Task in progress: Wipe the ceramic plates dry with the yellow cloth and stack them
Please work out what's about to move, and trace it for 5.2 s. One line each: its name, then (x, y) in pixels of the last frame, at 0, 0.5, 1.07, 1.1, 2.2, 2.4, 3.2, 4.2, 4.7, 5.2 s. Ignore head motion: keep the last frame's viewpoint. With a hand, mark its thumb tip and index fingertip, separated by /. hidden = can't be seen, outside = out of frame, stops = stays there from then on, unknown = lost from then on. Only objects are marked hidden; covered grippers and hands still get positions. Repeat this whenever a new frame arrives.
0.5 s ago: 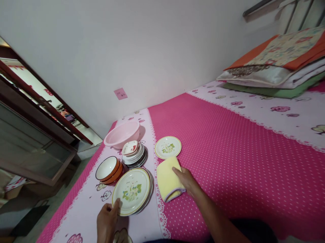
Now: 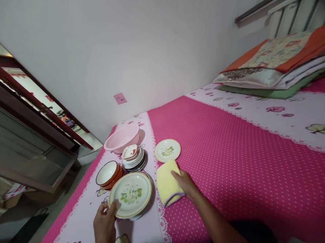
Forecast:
yellow cloth: (169, 182) (169, 184) (170, 190) (170, 190) (153, 170) (150, 165) (152, 185) (154, 170) (178, 152) (167, 147)
yellow-rimmed floral plate: (136, 181) (140, 166) (152, 162) (152, 162) (153, 161) (160, 163) (154, 163) (166, 165) (156, 167) (166, 168)
right hand: (170, 171)/(169, 173) (169, 172)/(169, 173) (173, 174)/(174, 174) (174, 174)/(175, 174) (148, 183)/(143, 182) (142, 180)/(138, 176) (149, 178)/(145, 179) (159, 182)/(148, 182) (180, 159)/(173, 158) (167, 153)/(164, 147)

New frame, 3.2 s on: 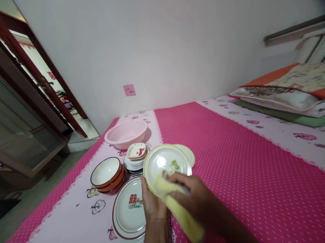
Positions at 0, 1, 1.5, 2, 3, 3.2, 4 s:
yellow cloth: (178, 206) (174, 181) (205, 164) (194, 154) (186, 165) (202, 159) (230, 158)
yellow-rimmed floral plate: (168, 170) (184, 176) (170, 176) (184, 180) (191, 182) (184, 179) (171, 173)
left hand: (146, 175)/(159, 167) (156, 174)/(167, 167) (152, 173)/(159, 164) (159, 172)/(175, 164) (163, 174)/(172, 170) (159, 171)/(173, 165) (145, 174)/(156, 163)
right hand: (173, 194)/(167, 193) (182, 200)/(166, 198) (208, 173)/(197, 169) (194, 162)/(189, 154) (175, 178)/(167, 175) (194, 168)/(183, 162) (239, 147)/(241, 143)

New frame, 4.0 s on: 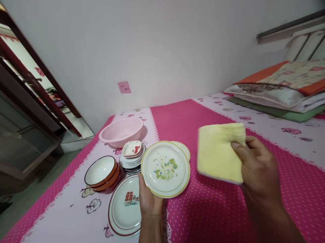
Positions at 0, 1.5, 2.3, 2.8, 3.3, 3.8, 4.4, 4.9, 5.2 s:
yellow cloth: (221, 153) (226, 183) (207, 158) (180, 155) (199, 173) (178, 158) (190, 154) (194, 175) (190, 150)
yellow-rimmed floral plate: (166, 169) (196, 172) (185, 172) (187, 181) (173, 170) (183, 187) (181, 179) (169, 168) (180, 176)
left hand: (140, 172)/(151, 160) (199, 194)/(195, 166) (184, 179)/(175, 165) (187, 185)/(180, 173) (172, 177)/(159, 163) (183, 187)/(177, 175) (179, 182)/(173, 167) (158, 170)/(161, 162) (158, 168)/(172, 162)
right hand: (229, 142)/(231, 138) (205, 152)/(208, 155) (204, 153)/(203, 146) (183, 170)/(172, 161) (194, 159)/(194, 160) (179, 177)/(165, 175) (191, 156)/(185, 151) (188, 158)/(187, 158) (190, 160)/(182, 151)

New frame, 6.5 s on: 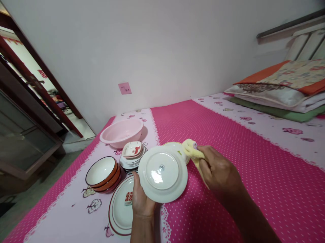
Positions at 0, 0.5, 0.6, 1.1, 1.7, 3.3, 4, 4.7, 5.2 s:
yellow cloth: (194, 154) (173, 169) (177, 165) (186, 175) (156, 184) (174, 164) (183, 170) (198, 168) (211, 166)
yellow-rimmed floral plate: (162, 173) (168, 177) (171, 176) (164, 170) (166, 169) (186, 176) (172, 171) (181, 174) (176, 171)
left hand: (136, 169)/(148, 161) (146, 172)/(156, 165) (150, 171)/(158, 163) (140, 173)/(148, 161) (143, 175)/(154, 176) (162, 174)/(174, 164) (149, 173)/(160, 162) (157, 174)/(169, 163) (166, 178)/(167, 171)
right hand: (201, 156)/(190, 150) (165, 187)/(150, 179) (173, 180)/(157, 169) (188, 167)/(183, 162) (158, 191)/(153, 197) (172, 170)/(164, 165) (186, 178)/(175, 177) (201, 159)/(191, 151) (210, 153)/(207, 153)

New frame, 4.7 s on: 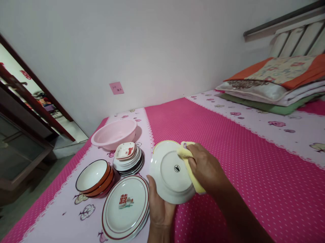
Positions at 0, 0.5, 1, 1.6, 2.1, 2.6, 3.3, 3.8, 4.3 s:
yellow cloth: (190, 165) (202, 163) (185, 145) (178, 153) (181, 188) (175, 181) (202, 177) (206, 170) (198, 164)
yellow-rimmed floral plate: (174, 173) (169, 171) (178, 179) (180, 181) (156, 169) (164, 170) (176, 170) (178, 160) (169, 160)
left hand: (149, 174)/(161, 163) (159, 178)/(159, 171) (176, 184)/(175, 171) (173, 189)/(170, 173) (144, 174)/(146, 165) unknown
right hand: (193, 157)/(183, 150) (200, 150)/(198, 150) (188, 162)/(174, 154) (175, 169)/(162, 164) (176, 172)/(171, 166) (172, 161)/(171, 160) (186, 152)/(185, 153) (193, 146)/(188, 146) (188, 145)/(183, 144)

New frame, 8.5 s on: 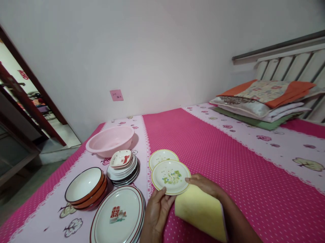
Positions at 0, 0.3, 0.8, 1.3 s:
yellow cloth: (200, 211) (196, 209) (191, 203) (192, 201)
yellow-rimmed floral plate: (171, 177) (170, 176) (169, 171) (168, 168)
right hand: (193, 193)/(189, 183) (196, 206)/(192, 185) (185, 177)/(181, 178) (183, 174)/(180, 174)

